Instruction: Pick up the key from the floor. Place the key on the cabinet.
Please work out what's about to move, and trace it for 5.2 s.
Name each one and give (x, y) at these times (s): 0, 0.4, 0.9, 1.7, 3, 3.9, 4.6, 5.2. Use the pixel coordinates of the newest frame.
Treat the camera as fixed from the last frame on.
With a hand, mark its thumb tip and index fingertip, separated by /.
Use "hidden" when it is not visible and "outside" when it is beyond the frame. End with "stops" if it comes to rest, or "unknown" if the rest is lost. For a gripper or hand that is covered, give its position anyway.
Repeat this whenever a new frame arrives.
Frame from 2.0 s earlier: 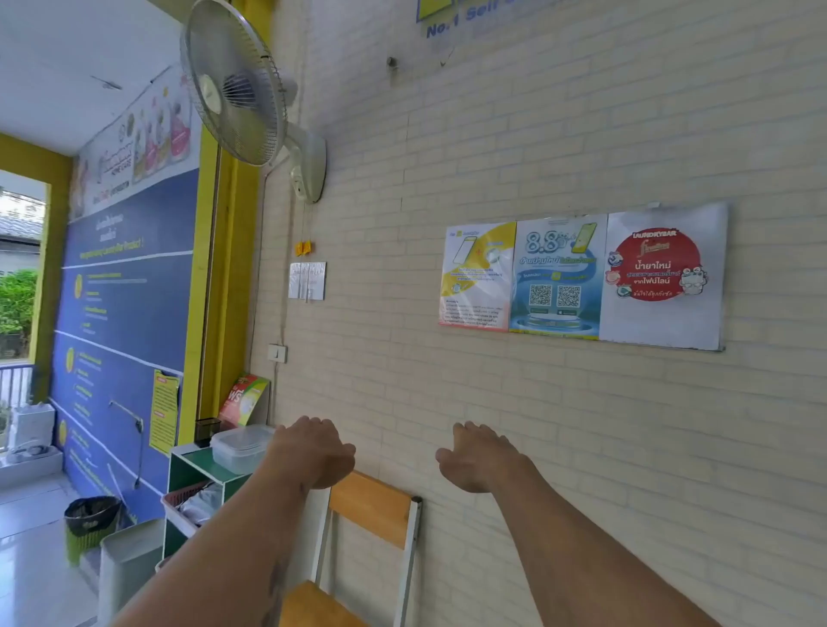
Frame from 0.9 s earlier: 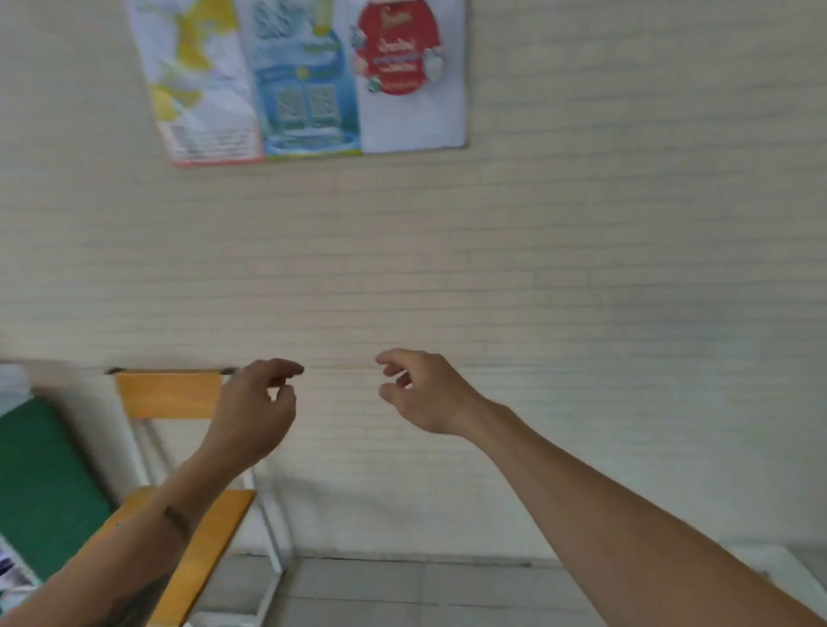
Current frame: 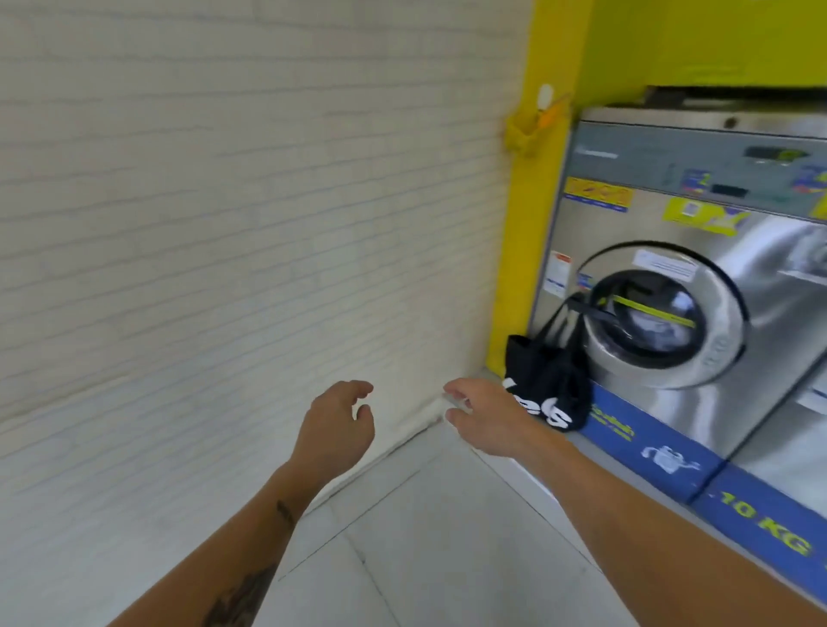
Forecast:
bunch of metal keys: hidden (695, 561) (695, 561) (712, 553) (691, 426) (588, 443) hidden hidden
left hand: (362, 404)/(372, 383) (513, 361)/(521, 350) (679, 402)/(687, 402) (705, 537)/(704, 539) (697, 425)/(699, 425) (597, 459)/(592, 437) unknown
right hand: (448, 411)/(446, 389) (613, 400)/(607, 392) (808, 462)/(800, 453) (749, 589)/(747, 571) (722, 454)/(726, 433) (643, 432)/(603, 395) unknown

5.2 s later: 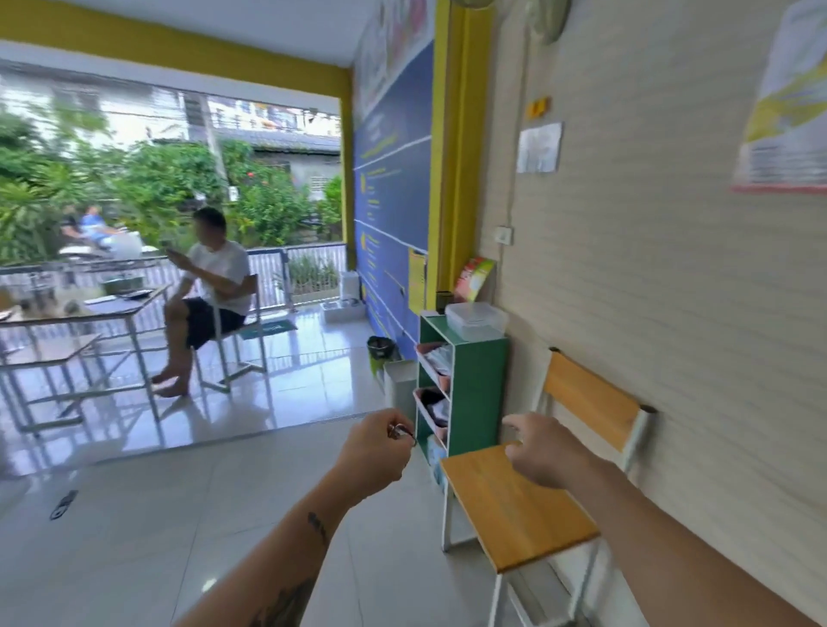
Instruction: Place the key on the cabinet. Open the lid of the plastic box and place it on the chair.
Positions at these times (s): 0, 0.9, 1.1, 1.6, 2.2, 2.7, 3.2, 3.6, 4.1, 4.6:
bunch of metal keys: (399, 430) (399, 312) (419, 300) (434, 297) (445, 316) stops
left hand: (399, 434)/(413, 434) (400, 308)/(405, 308) (419, 296)/(424, 296) (434, 295)/(437, 295) (441, 311)/(446, 313) (444, 315)/(453, 315) (445, 314)/(452, 309) stops
right hand: (512, 447)/(506, 416) (443, 312)/(444, 306) (454, 298)/(456, 291) (455, 300)/(459, 297) (445, 309)/(460, 305) (447, 309)/(461, 302) (445, 312)/(464, 301) (445, 313)/(464, 304) (445, 304)/(461, 300) (449, 303)/(463, 300)

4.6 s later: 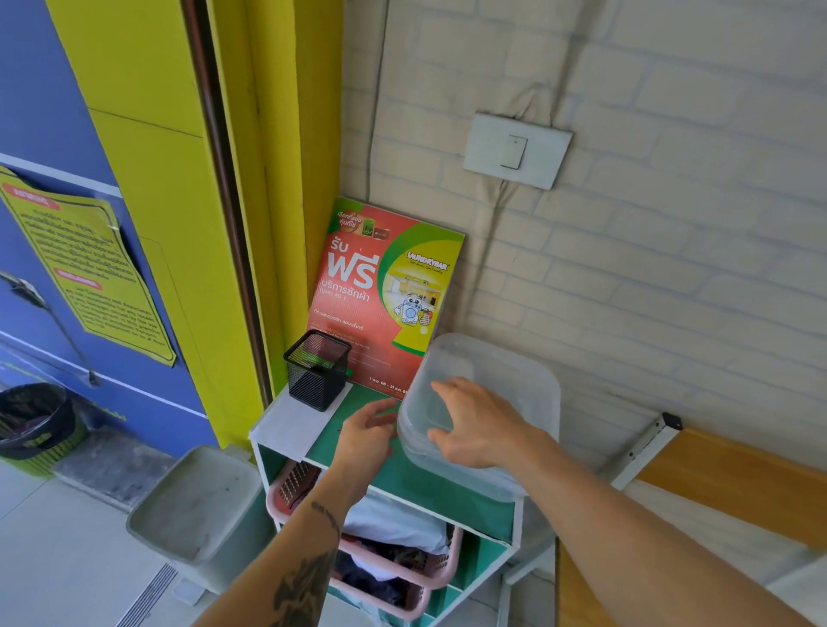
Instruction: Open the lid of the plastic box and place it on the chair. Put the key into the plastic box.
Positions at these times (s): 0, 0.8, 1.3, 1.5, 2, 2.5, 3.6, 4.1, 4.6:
clear plastic lid: (482, 401) (486, 404) (513, 393) (592, 418) (734, 587) outside outside stops
left hand: (391, 433)/(401, 406) (453, 403)/(439, 366) (483, 391)/(474, 356) (555, 415)/(543, 375) (698, 574)/(674, 531) outside/(607, 611) (666, 514)/(659, 494) (517, 434)/(533, 420) (381, 433)/(385, 405)
right hand: (430, 428)/(438, 382) (512, 400)/(536, 383) (557, 397)/(579, 374) (633, 433)/(657, 409) (780, 600)/(788, 570) outside (715, 523)/(704, 482) (568, 458)/(567, 407) (458, 486)/(465, 465)

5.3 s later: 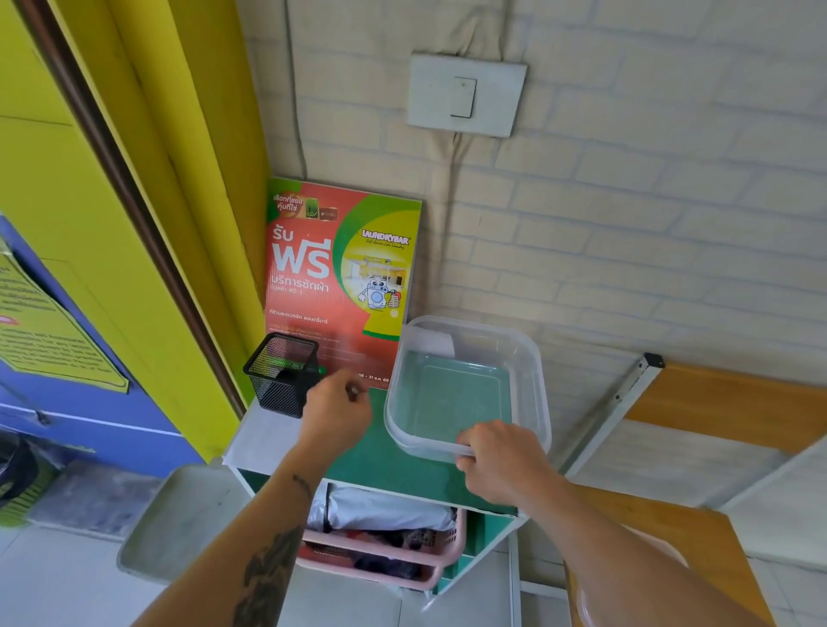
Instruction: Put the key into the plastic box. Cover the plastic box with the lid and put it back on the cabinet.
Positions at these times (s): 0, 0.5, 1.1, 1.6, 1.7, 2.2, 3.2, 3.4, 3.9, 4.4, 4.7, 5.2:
bunch of metal keys: (353, 389) (403, 399) (461, 411) stops
clear plastic lid: (636, 575) (636, 575) (636, 575) (636, 575) (636, 575) (636, 575) (693, 579) (755, 551) (781, 443) (574, 375) (495, 378) (473, 384)
left hand: (360, 391)/(370, 389) (446, 380)/(460, 377) (432, 373)/(447, 361) (557, 392)/(583, 383) (611, 416)/(632, 408) (700, 554)/(688, 529) (659, 562)/(647, 520) (704, 525)/(691, 480) (718, 427)/(693, 378) (507, 357)/(502, 319) (438, 357)/(442, 325) (414, 368)/(422, 338)
right hand: (463, 456)/(469, 463) (463, 456)/(469, 462) (474, 467)/(469, 459) (593, 454)/(584, 429) (647, 478)/(638, 454) (750, 604)/(740, 571) (715, 585)/(726, 561) (779, 557)/(787, 525) (812, 447)/outside (597, 375)/(628, 346) (520, 376)/(549, 358) (491, 379)/(522, 358)

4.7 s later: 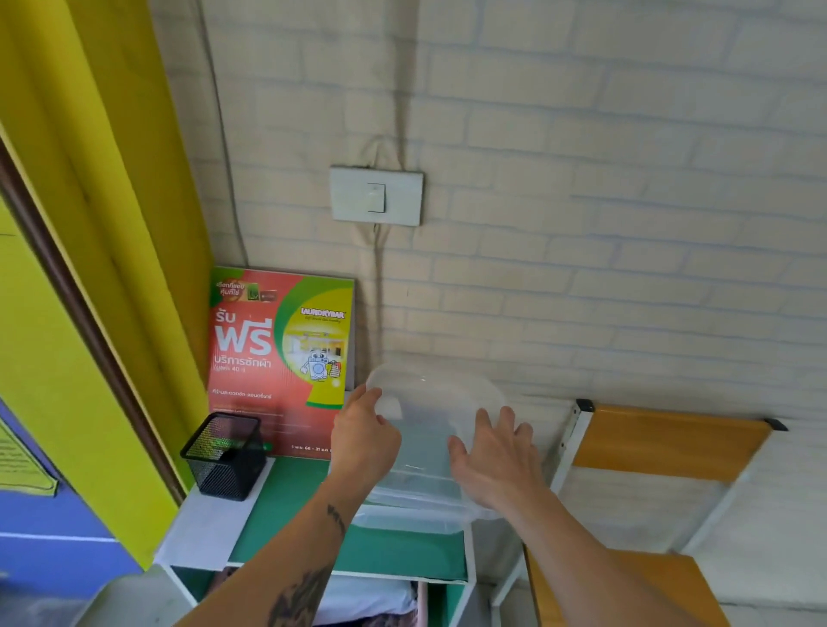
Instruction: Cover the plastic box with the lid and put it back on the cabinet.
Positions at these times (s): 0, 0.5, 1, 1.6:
clear plastic lid: (430, 437) (412, 445) stops
left hand: (374, 422)/(378, 390) (354, 434)/(362, 404) (353, 433)/(354, 404) (385, 429)/(384, 394)
right hand: (451, 433)/(480, 413) (428, 438)/(458, 415) (428, 441)/(453, 415) (426, 432)/(445, 392)

